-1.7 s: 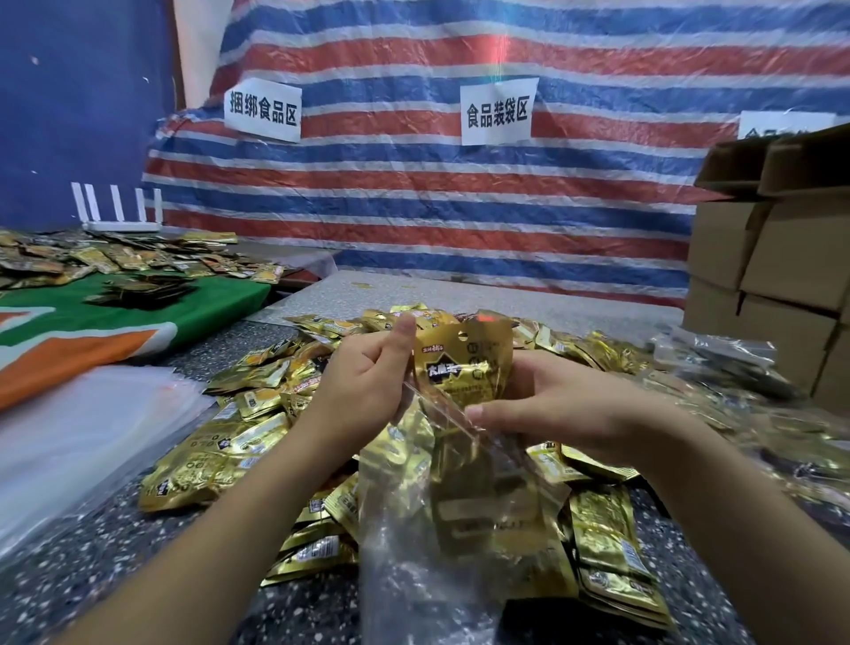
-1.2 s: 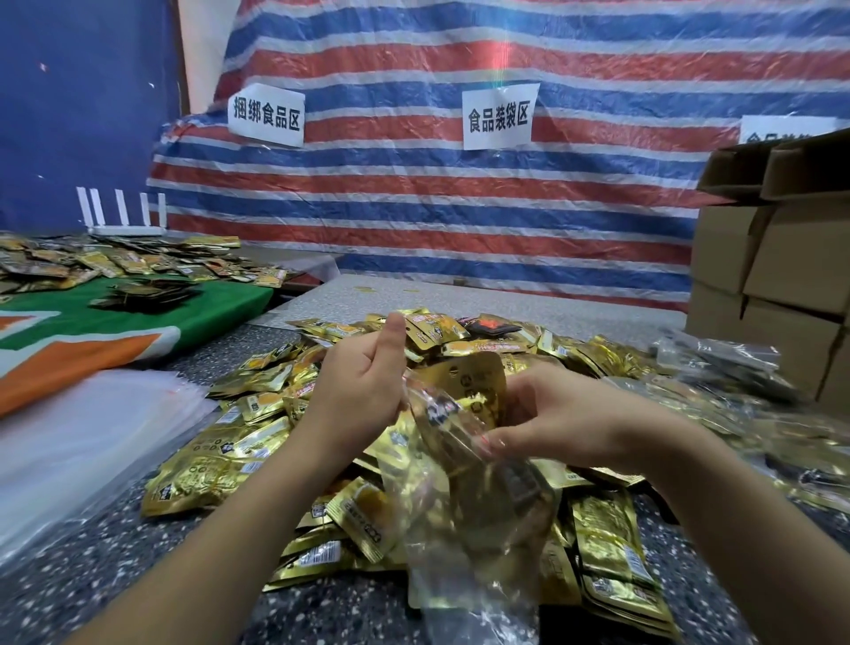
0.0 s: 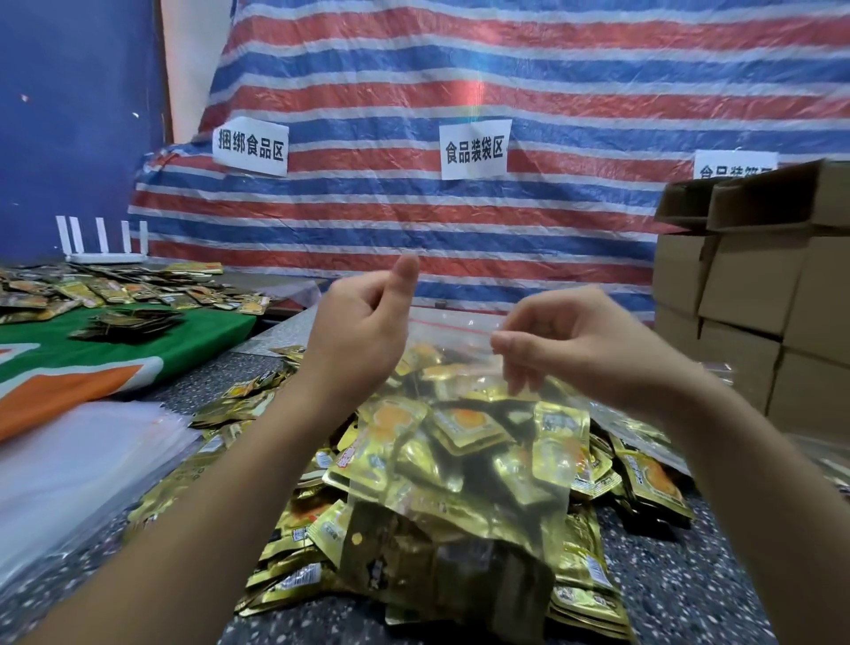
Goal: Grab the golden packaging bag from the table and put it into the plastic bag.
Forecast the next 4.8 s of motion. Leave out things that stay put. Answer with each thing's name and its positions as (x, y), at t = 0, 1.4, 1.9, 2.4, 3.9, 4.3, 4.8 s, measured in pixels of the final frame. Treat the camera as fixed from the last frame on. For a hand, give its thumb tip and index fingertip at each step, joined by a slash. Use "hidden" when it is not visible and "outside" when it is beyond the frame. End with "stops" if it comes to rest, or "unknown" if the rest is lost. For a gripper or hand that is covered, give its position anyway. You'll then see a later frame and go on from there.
clear zip bag with red seal: (458, 472) (434, 494) (432, 496) (427, 508) (447, 490) (455, 485) (440, 501)
golden snack packet bundle: (445, 572) (423, 572) (421, 572) (422, 574) (419, 558) (425, 567) (423, 575)
golden snack packet bundle: hidden (488, 372) (495, 393) (549, 319) (535, 300) (511, 353) (494, 411)
left hand: (413, 259)/(385, 331) (369, 345)/(369, 400) (374, 351)/(370, 404) (420, 388)/(408, 421) (426, 337)/(424, 374) (421, 317)/(425, 361) (418, 336)/(407, 380)
right hand: (493, 339)/(494, 360) (486, 367)/(480, 370) (451, 435)/(453, 410) (569, 306)/(543, 303) (567, 281)/(531, 264) (520, 329)/(495, 316) (492, 382)/(464, 364)

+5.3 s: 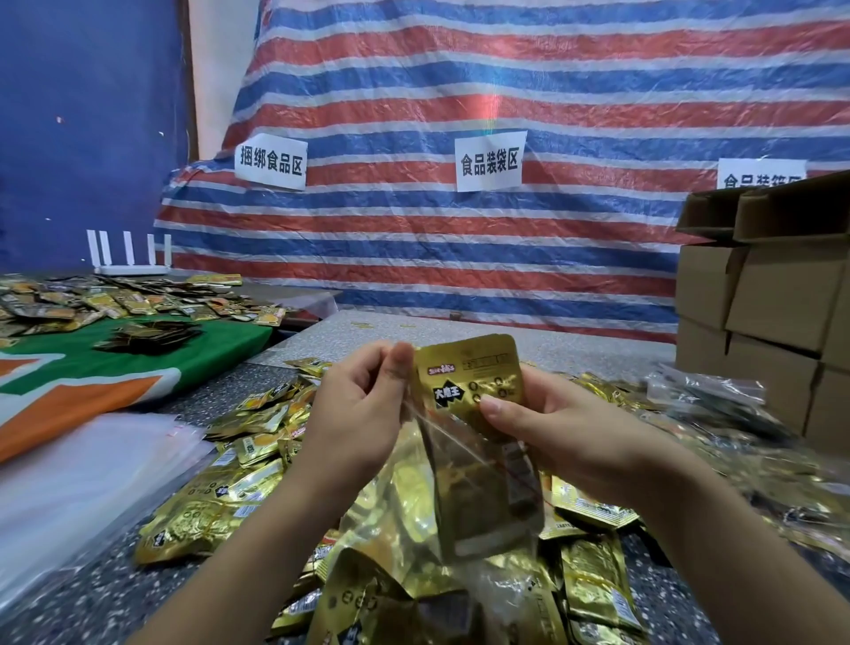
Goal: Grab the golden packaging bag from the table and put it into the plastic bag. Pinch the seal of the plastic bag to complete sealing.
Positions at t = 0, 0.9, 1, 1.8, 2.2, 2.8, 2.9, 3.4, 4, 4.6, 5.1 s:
clear zip bag with red seal: (432, 532) (425, 553) (429, 553) (510, 481) (544, 514) (604, 429) (601, 429) (575, 441) (559, 462) (546, 455) (549, 458)
golden snack packet bundle: (418, 612) (392, 623) (395, 623) (490, 628) outside (528, 503) (506, 486) (481, 502) (456, 518) (446, 516) (448, 520)
golden snack packet bundle: (478, 443) (475, 465) (488, 483) (511, 529) (549, 567) (587, 472) (591, 469) (561, 475) (543, 498) (534, 492) (541, 495)
left hand: (408, 341)/(425, 388) (391, 417)/(392, 426) (407, 418)/(407, 427) (472, 328)/(488, 336) (535, 326)/(551, 382) (566, 286)/(580, 333) (566, 293)/(577, 338) (556, 326)/(557, 361) (538, 342)/(546, 365) (529, 337)/(534, 361) (531, 337)/(536, 360)
right hand: (478, 401)/(452, 396) (460, 433)/(453, 434) (465, 453)/(462, 457) (550, 392)/(557, 389) (572, 373)/(578, 357) (580, 313)/(600, 342) (581, 324)/(595, 348) (551, 338)/(561, 359) (539, 349)/(553, 367) (530, 344)/(538, 361) (531, 341)/(538, 362)

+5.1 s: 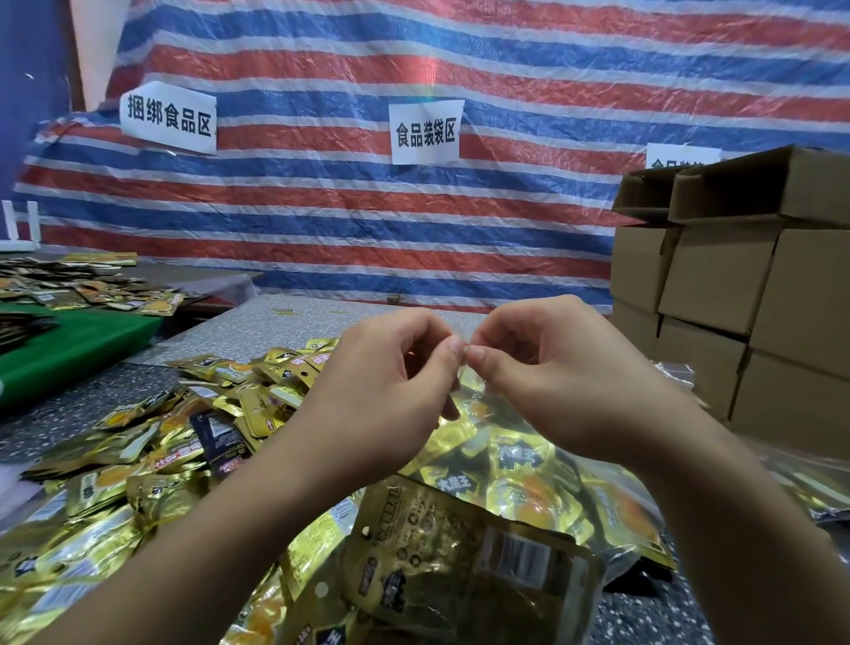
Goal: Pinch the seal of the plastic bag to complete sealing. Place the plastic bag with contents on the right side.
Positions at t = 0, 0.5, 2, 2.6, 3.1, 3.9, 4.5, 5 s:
clear zip bag with red seal: (478, 505) (472, 506) (373, 429) (381, 443) (465, 444) (638, 475) (674, 466) hidden
golden snack packet bundle: (332, 618) (324, 619) (330, 552) (330, 570) (420, 505) hidden hidden hidden
golden snack packet bundle: (467, 561) (461, 559) (365, 457) (394, 493) (483, 439) hidden hidden hidden
left hand: (457, 338)/(462, 370) (458, 329)/(464, 370) (322, 210)/(343, 258) (408, 241)/(411, 293) (441, 272)/(424, 244) (459, 325)/(467, 321) (433, 325)/(433, 370) (230, 354)/(220, 368)
right hand: (457, 343)/(465, 371) (455, 343)/(464, 372) (522, 343)/(530, 359) (463, 384)/(442, 354) (484, 366)/(483, 378) (570, 398)/(603, 438) (480, 323)/(463, 352) (468, 341)/(456, 379)

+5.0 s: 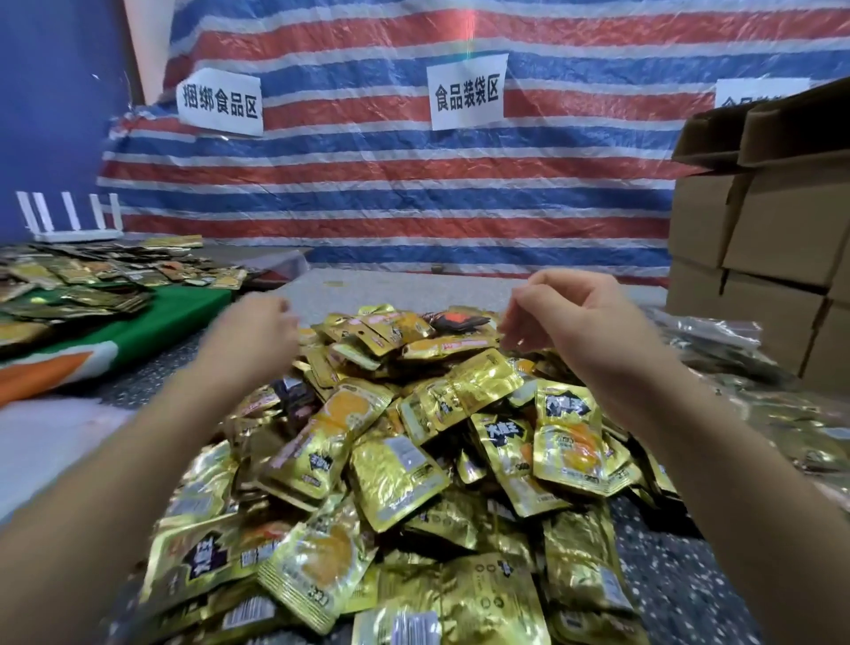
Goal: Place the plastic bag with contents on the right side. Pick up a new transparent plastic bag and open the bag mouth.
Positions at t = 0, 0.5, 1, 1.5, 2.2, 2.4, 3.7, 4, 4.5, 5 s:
clear zip bag: hidden (39, 452) (10, 459) (95, 420) (537, 279) (556, 287) (585, 349) (585, 344) (551, 336) (573, 367)
left hand: (296, 314)/(288, 327) (115, 418)/(76, 386) (92, 430)/(83, 435) (233, 312)/(247, 300) (506, 275)/(516, 265) (534, 294)/(543, 283) (555, 353)/(517, 383) (530, 329)/(521, 364) (480, 297)/(484, 280) (503, 303)/(500, 328)
right hand: (514, 291)/(504, 326) (500, 301)/(490, 340) (495, 306)/(485, 345) (513, 289)/(504, 327) (586, 217)/(541, 281) (573, 240)/(551, 289) (507, 343)/(512, 370) (524, 322)/(529, 348) (568, 287)/(575, 320) (615, 238)/(591, 295)

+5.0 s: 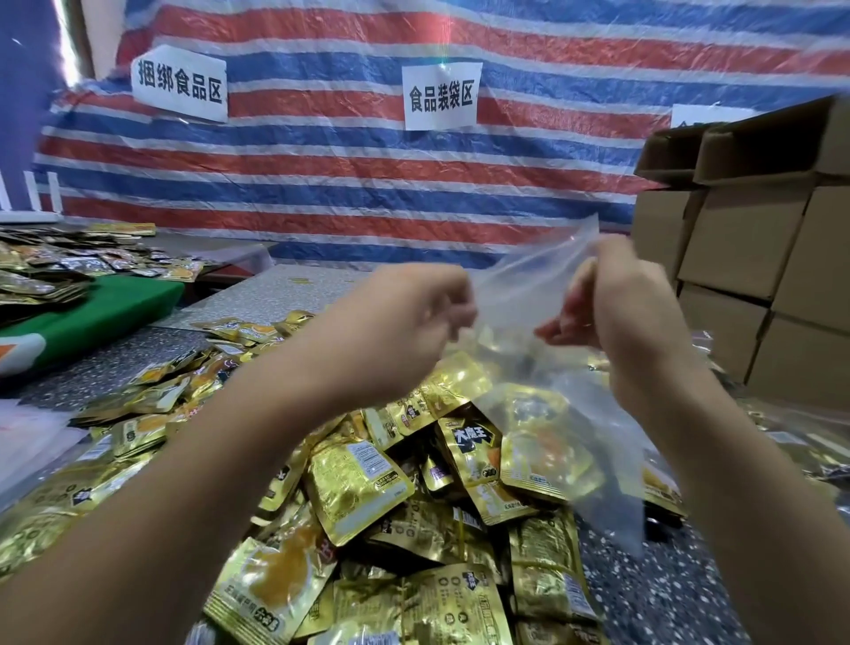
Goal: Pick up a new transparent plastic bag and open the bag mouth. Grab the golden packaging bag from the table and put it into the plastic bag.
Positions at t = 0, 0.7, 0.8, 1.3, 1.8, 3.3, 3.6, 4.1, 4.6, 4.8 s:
clear zip bag: (545, 372) (413, 457) (389, 462) (377, 460) (417, 464) (395, 449) (419, 425) (402, 433) (402, 439) (404, 441)
golden snack packet bundle: (425, 398) (425, 398) (425, 398) (410, 380) (552, 240) (381, 524) (413, 520) (385, 523) (378, 529) (381, 532)
left hand: (475, 305)/(471, 330) (426, 237)/(375, 314) (434, 241)/(375, 313) (418, 232)/(356, 302) (443, 253)/(385, 318) (416, 199)/(372, 286) (398, 174)/(360, 275) (392, 197)/(359, 293) (396, 196)/(368, 294) (398, 198)/(372, 295)
right hand: (587, 244)/(562, 300) (441, 410)/(421, 362) (419, 418)/(395, 367) (417, 361)/(399, 342) (576, 238)/(545, 220) (466, 309)/(472, 360) (481, 309)/(489, 323) (533, 418)/(533, 396) (522, 463)/(525, 403) (508, 431)/(495, 385)

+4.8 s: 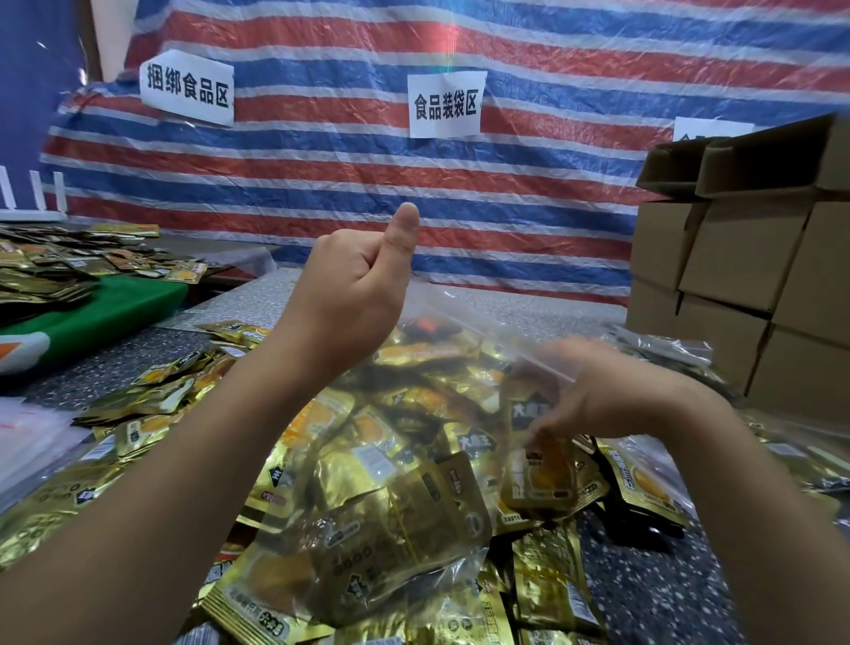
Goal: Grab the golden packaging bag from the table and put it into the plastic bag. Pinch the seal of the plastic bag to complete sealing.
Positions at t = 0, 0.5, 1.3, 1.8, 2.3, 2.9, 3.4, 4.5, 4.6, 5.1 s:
clear zip bag: (412, 446) (398, 449) (406, 453) (398, 453) (403, 447) (415, 443) (462, 444) (461, 425) stops
golden snack packet bundle: (396, 536) (389, 532) (390, 530) (389, 533) (371, 546) (376, 564) (435, 569) (428, 531) (428, 526) (423, 543)
golden snack packet bundle with orange picture: (538, 446) (513, 370) (544, 263) (487, 367) (417, 460) (406, 499) (460, 504) (468, 462) (461, 457) (466, 485)
left hand: (411, 204)/(381, 299) (408, 206)/(380, 299) (419, 214)/(388, 305) (426, 218)/(392, 307) (432, 206)/(395, 301) (441, 200)/(411, 295) (471, 268)/(460, 319) (510, 238)/(484, 291) (513, 239)/(485, 287) (499, 246)/(493, 282)
right hand: (513, 438)/(500, 391) (497, 377)/(496, 326) (565, 246)/(563, 235) (489, 354)/(474, 332) (473, 310)/(463, 366) (467, 295)/(468, 275) (497, 300)/(504, 332) (494, 275)/(503, 302) stops

